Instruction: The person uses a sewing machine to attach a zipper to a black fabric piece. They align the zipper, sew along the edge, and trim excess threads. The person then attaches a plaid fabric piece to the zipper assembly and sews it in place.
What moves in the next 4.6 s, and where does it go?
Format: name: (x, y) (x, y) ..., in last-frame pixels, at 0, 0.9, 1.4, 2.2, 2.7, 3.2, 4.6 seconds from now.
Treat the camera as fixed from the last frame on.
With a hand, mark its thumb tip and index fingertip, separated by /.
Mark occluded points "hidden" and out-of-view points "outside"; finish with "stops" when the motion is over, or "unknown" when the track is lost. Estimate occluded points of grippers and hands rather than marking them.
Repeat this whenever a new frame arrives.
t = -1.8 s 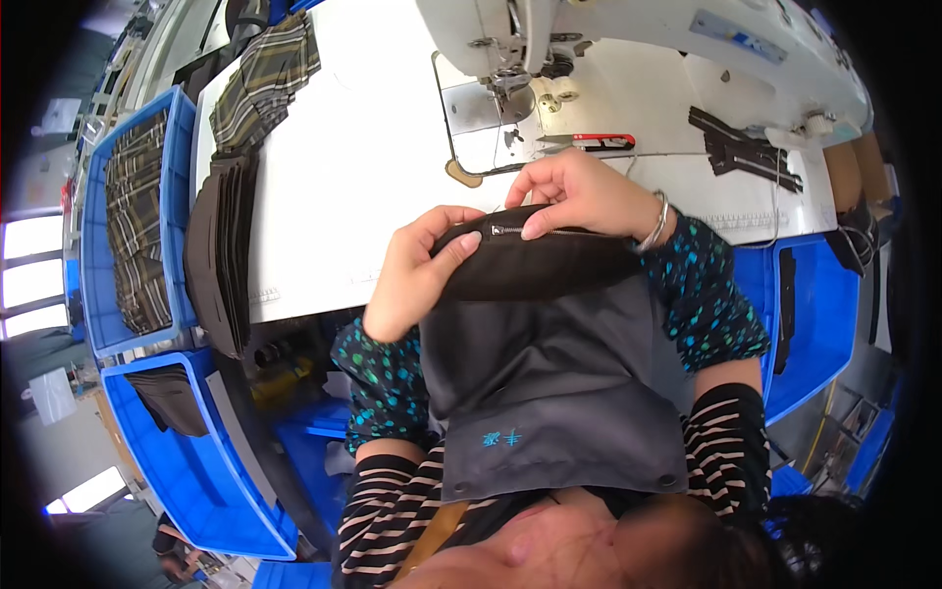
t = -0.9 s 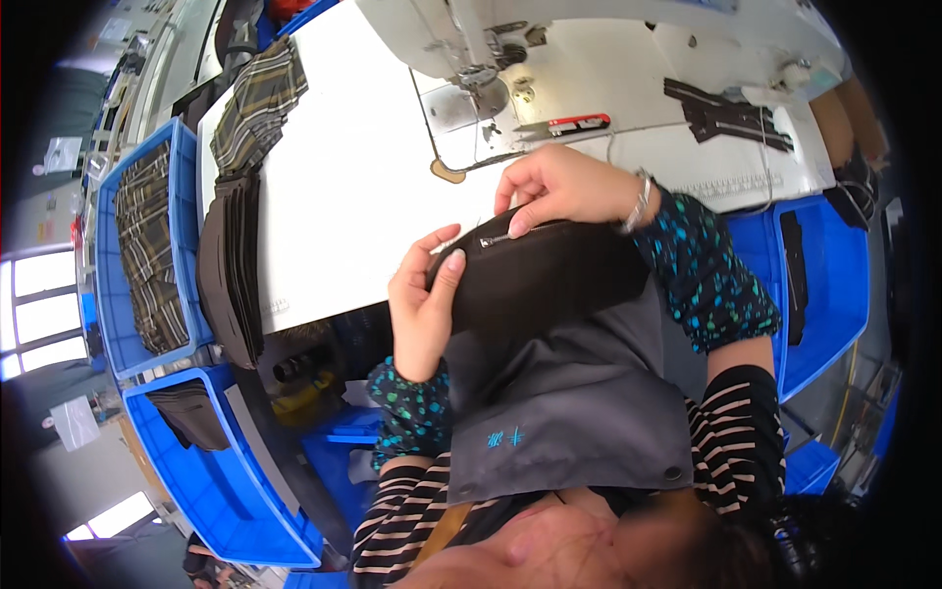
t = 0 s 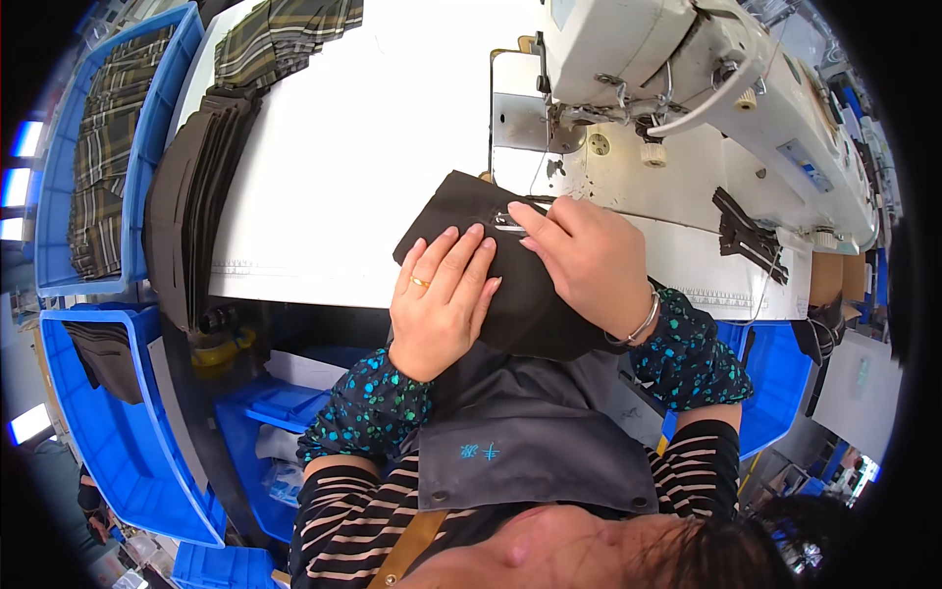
black fabric panel with zipper: (527, 280) (527, 278) (526, 277) (523, 280) (523, 282) (522, 281) (521, 314)
red-handled thread snips: (536, 221) (518, 218) (578, 180) (519, 227) (527, 230) (518, 227) (544, 321)
right hand: (530, 244)/(517, 207) (523, 235)/(507, 203) (561, 193)/(565, 154) (526, 236)/(508, 205) (529, 243)/(507, 214) (520, 237)/(504, 210) (519, 333)/(533, 295)

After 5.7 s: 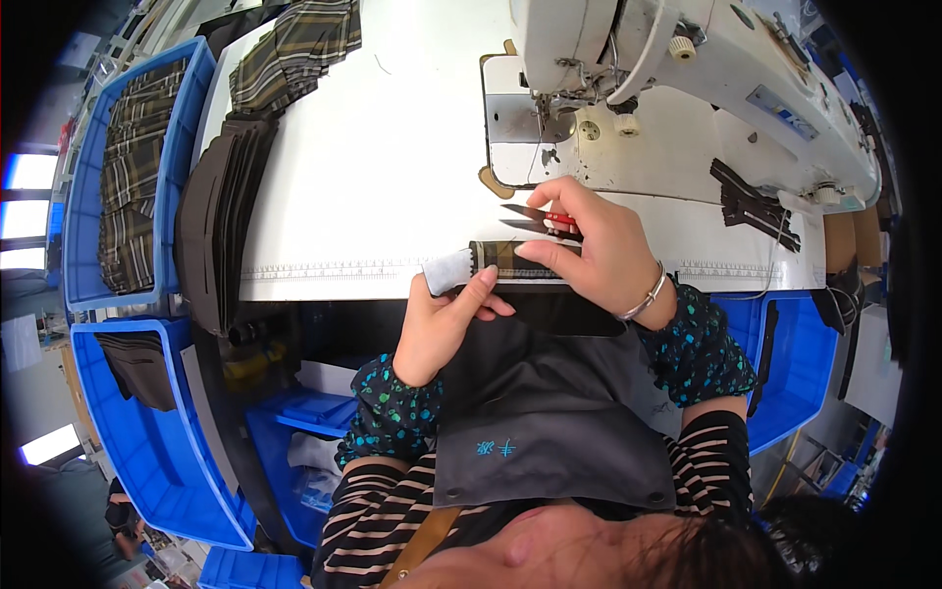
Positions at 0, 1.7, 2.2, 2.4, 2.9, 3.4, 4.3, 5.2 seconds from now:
black fabric panel with zipper: (533, 283) (573, 270) (604, 215) (610, 206) (610, 209) (608, 207) (606, 201) (603, 194)
red-handled thread snips: (552, 222) (694, 175) stops
left hand: (490, 270)/(494, 265) (520, 228)/(526, 187) (511, 145)/(519, 123) (469, 119)/(473, 93) (529, 185)/(511, 175) (523, 169)/(508, 153) (533, 211)/(546, 164) (538, 189)/(517, 140)
right hand: (526, 241)/(540, 212) (570, 228)/(597, 204) (595, 156)/(614, 141) (573, 203)/(569, 169) (569, 215)/(558, 165) (567, 218)/(558, 165) (564, 203)/(578, 183) (562, 189)/(579, 154)

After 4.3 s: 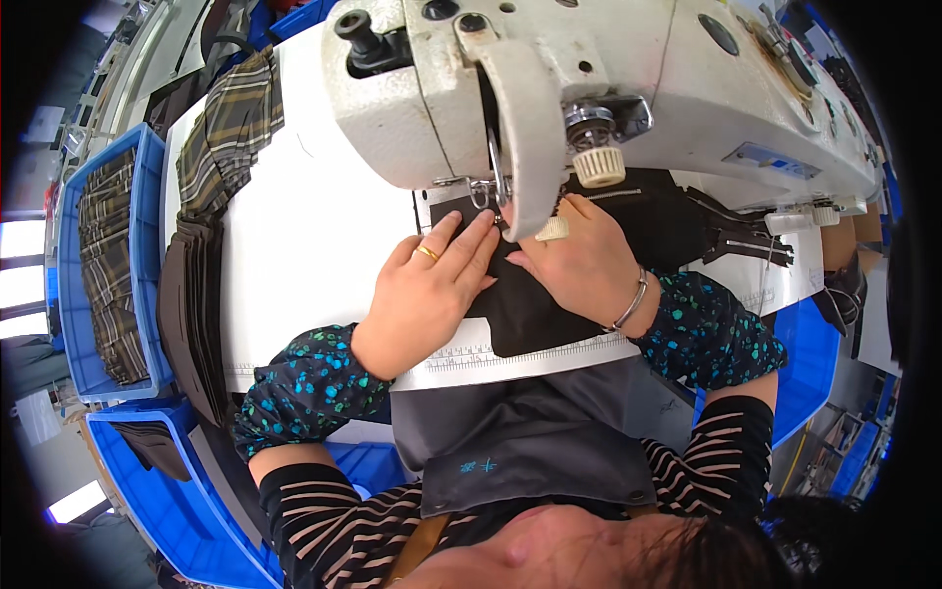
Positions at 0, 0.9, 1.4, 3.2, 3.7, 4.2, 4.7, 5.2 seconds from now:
black fabric panel with zipper: (562, 256) (559, 248) (558, 239) (552, 223) stops
left hand: (482, 280)/(488, 231) (486, 254)/(456, 205) (478, 245)/(463, 195) (475, 233)/(475, 183) (472, 232)/(470, 182) unknown
right hand: (517, 263)/(531, 238) (515, 245)/(529, 205) (513, 229)/(522, 193) unknown

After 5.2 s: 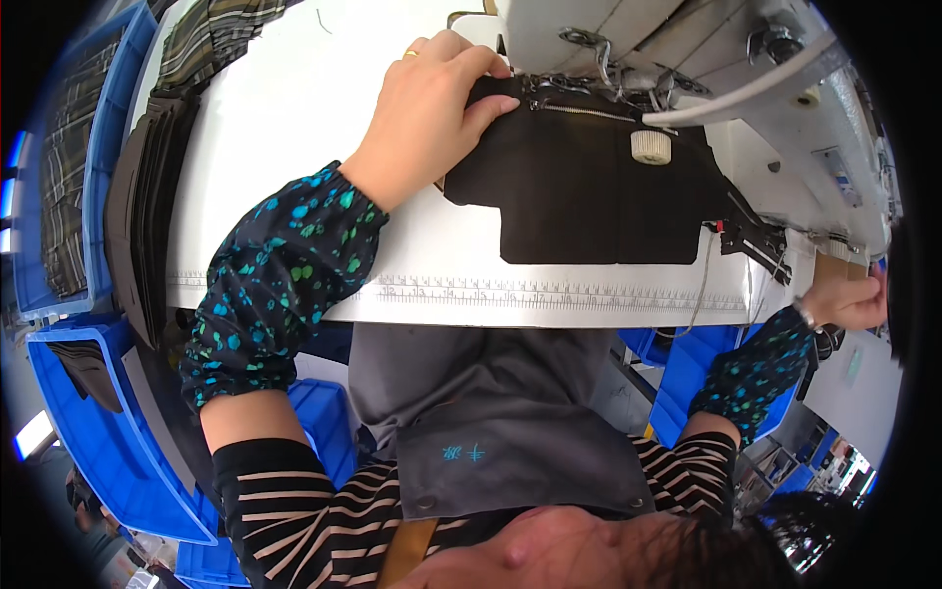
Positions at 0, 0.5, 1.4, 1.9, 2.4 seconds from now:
left hand: (502, 95)/(497, 73) (486, 104)/(487, 99) (492, 153)/(513, 112) (496, 150)/(512, 111) (510, 171)/(519, 100)
right hand: (869, 269)/(871, 254) (557, 170)/(549, 120) (548, 172)/(539, 117) (546, 172)/(548, 129) (546, 165)/(550, 129)

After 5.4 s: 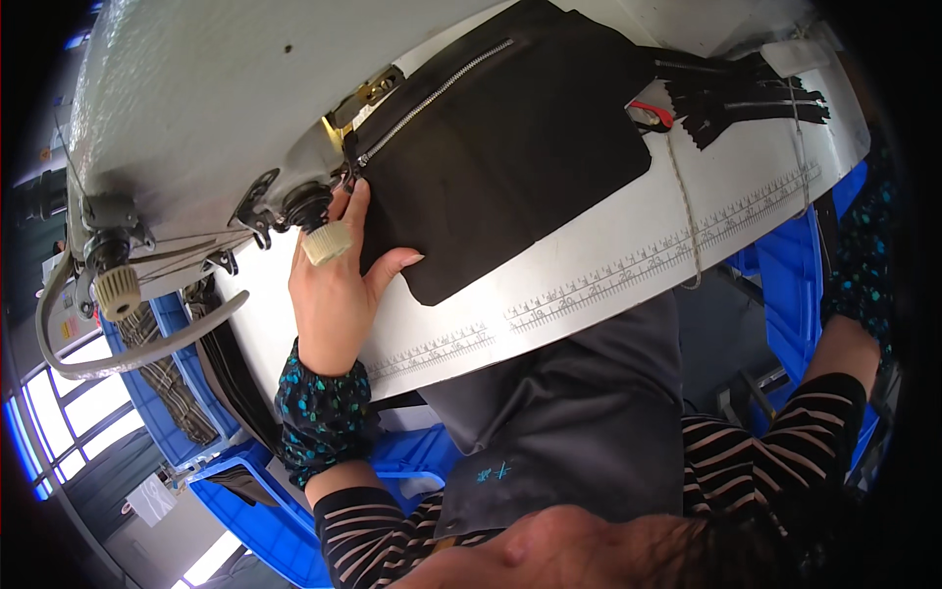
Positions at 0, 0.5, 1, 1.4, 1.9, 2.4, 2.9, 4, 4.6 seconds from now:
black fabric panel with zipper: (493, 155) (488, 154) (495, 157) (477, 171) (476, 179) (471, 178) (490, 146) (502, 323) (502, 319)
red-handled thread snips: (645, 113) (645, 113) (645, 113) (645, 113) (645, 113) (645, 113) (645, 113) (645, 113) (533, 172)
left hand: (409, 250)/(357, 183) (409, 254)/(355, 184) (416, 246)/(362, 177) (425, 236)/(370, 175) (435, 229)/(378, 165) (438, 228)/(382, 165) (463, 237)/(413, 170) (487, 382)/(469, 347) (485, 372)/(467, 342)

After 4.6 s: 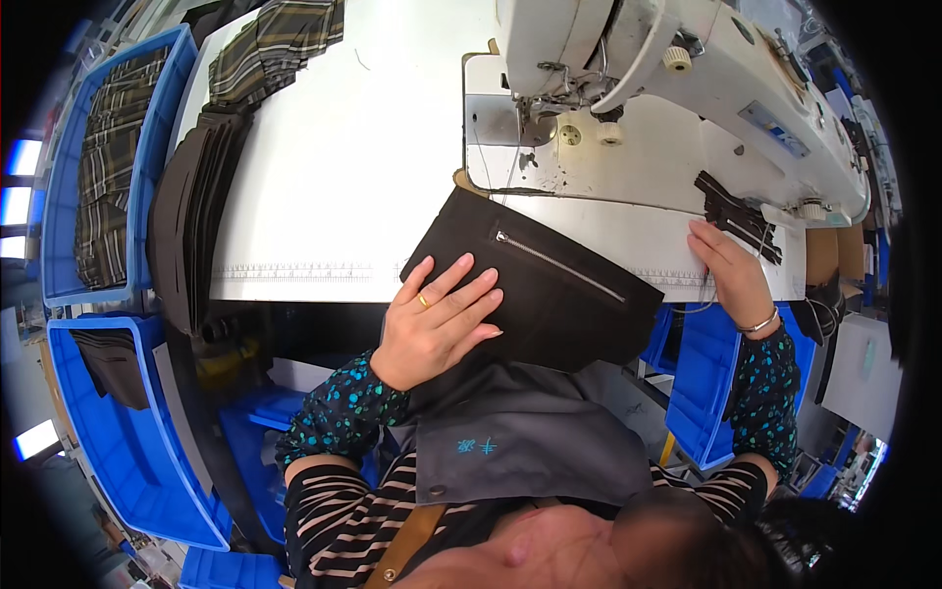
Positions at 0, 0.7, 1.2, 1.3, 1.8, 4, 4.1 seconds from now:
black fabric panel with zipper: (536, 289) (535, 286) (534, 283) (533, 281) (536, 286) (549, 242) (549, 241)
red-handled thread snips: (633, 200) (540, 193) (533, 173) (545, 174) (536, 252) (604, 266) (585, 276)
left hand: (491, 332)/(498, 295) (496, 327)/(497, 293) (497, 323)/(496, 291) (498, 321)/(498, 290) (503, 325)/(504, 299) (460, 293)/(456, 301) (463, 301)/(461, 308)
right hand: (711, 261)/(696, 240) (549, 207)/(563, 194) (540, 193)/(555, 182) (551, 197)/(558, 181) (539, 269)/(532, 234) (572, 268)/(581, 250) (559, 277)/(567, 261)

